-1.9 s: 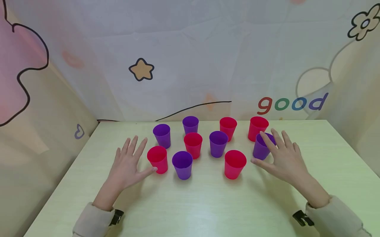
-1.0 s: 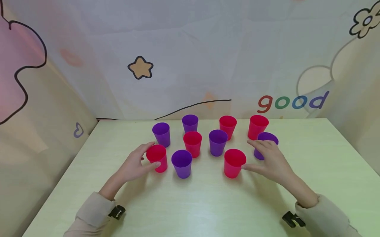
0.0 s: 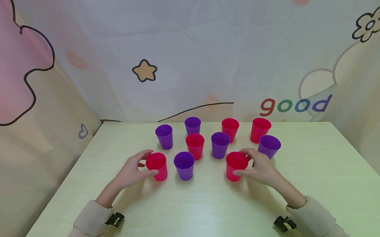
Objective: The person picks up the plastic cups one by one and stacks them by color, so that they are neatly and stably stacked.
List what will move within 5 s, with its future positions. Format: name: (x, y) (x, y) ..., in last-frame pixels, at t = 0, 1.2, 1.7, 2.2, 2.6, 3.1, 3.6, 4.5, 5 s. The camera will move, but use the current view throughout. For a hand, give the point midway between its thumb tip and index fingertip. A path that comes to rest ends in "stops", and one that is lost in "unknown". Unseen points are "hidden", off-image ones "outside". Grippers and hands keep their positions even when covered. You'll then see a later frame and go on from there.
red plastic cup: (236, 166) (227, 154) (215, 152) (204, 149) (195, 147) (185, 141) (175, 141) (160, 144) (157, 149)
right hand: (235, 159) (227, 148) (216, 145) (206, 143) (198, 141) (189, 135) (180, 134) (165, 137) (162, 142)

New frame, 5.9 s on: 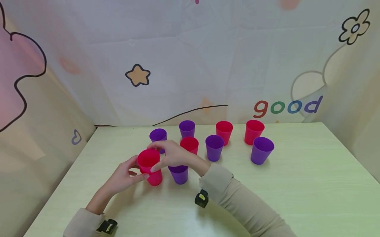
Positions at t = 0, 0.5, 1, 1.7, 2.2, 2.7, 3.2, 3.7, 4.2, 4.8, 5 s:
right hand: (154, 156) (154, 159) (155, 161) (159, 155) (171, 151) (186, 147) (195, 143) (194, 143) (191, 143) stops

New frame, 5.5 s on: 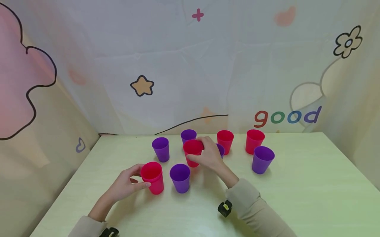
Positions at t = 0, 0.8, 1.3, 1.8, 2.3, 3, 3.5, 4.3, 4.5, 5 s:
red plastic cup: (193, 153) (190, 150) (187, 146) (179, 146) (170, 148) (158, 155) (150, 159) (148, 164) (149, 166) (151, 170)
right hand: (194, 145) (192, 142) (189, 138) (181, 139) (172, 141) (160, 147) (154, 152) (152, 157) (152, 160) (154, 164)

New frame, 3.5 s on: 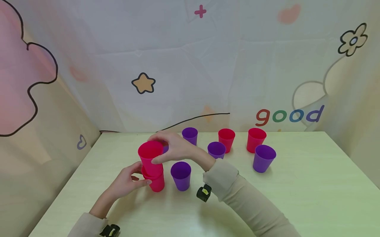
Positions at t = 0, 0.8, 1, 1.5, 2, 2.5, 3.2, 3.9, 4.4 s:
red plastic cup: (151, 157) (150, 162) (151, 164) (152, 168) stops
right hand: (155, 150) (153, 156) (154, 158) (155, 162) (156, 162) (162, 158) (182, 158) (205, 160) (223, 154)

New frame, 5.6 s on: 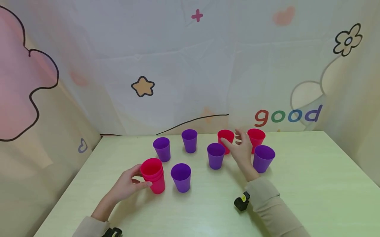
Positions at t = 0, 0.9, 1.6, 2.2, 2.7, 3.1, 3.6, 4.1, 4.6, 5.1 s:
red plastic cup: (226, 141) (225, 141) (227, 141) (228, 135) (228, 131) (229, 129) (228, 128) (220, 130) (209, 135) (200, 138)
left hand: (157, 171) (156, 171) (157, 171) (156, 171) (156, 171) (155, 169) (151, 165) stops
right hand: (228, 133) (226, 134) (227, 133) (228, 128) (228, 125) (229, 122) (228, 121) (220, 123) (210, 128) (201, 130)

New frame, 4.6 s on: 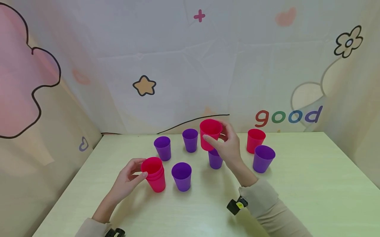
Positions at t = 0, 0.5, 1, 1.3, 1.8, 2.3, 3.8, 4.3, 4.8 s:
red plastic cup: (210, 134) (201, 137) (190, 140) (181, 143) (170, 147) (161, 149) (150, 160) (151, 164) (152, 166)
right hand: (211, 127) (202, 130) (191, 132) (184, 134) (174, 138) (165, 140) (154, 152) (155, 157) (155, 160)

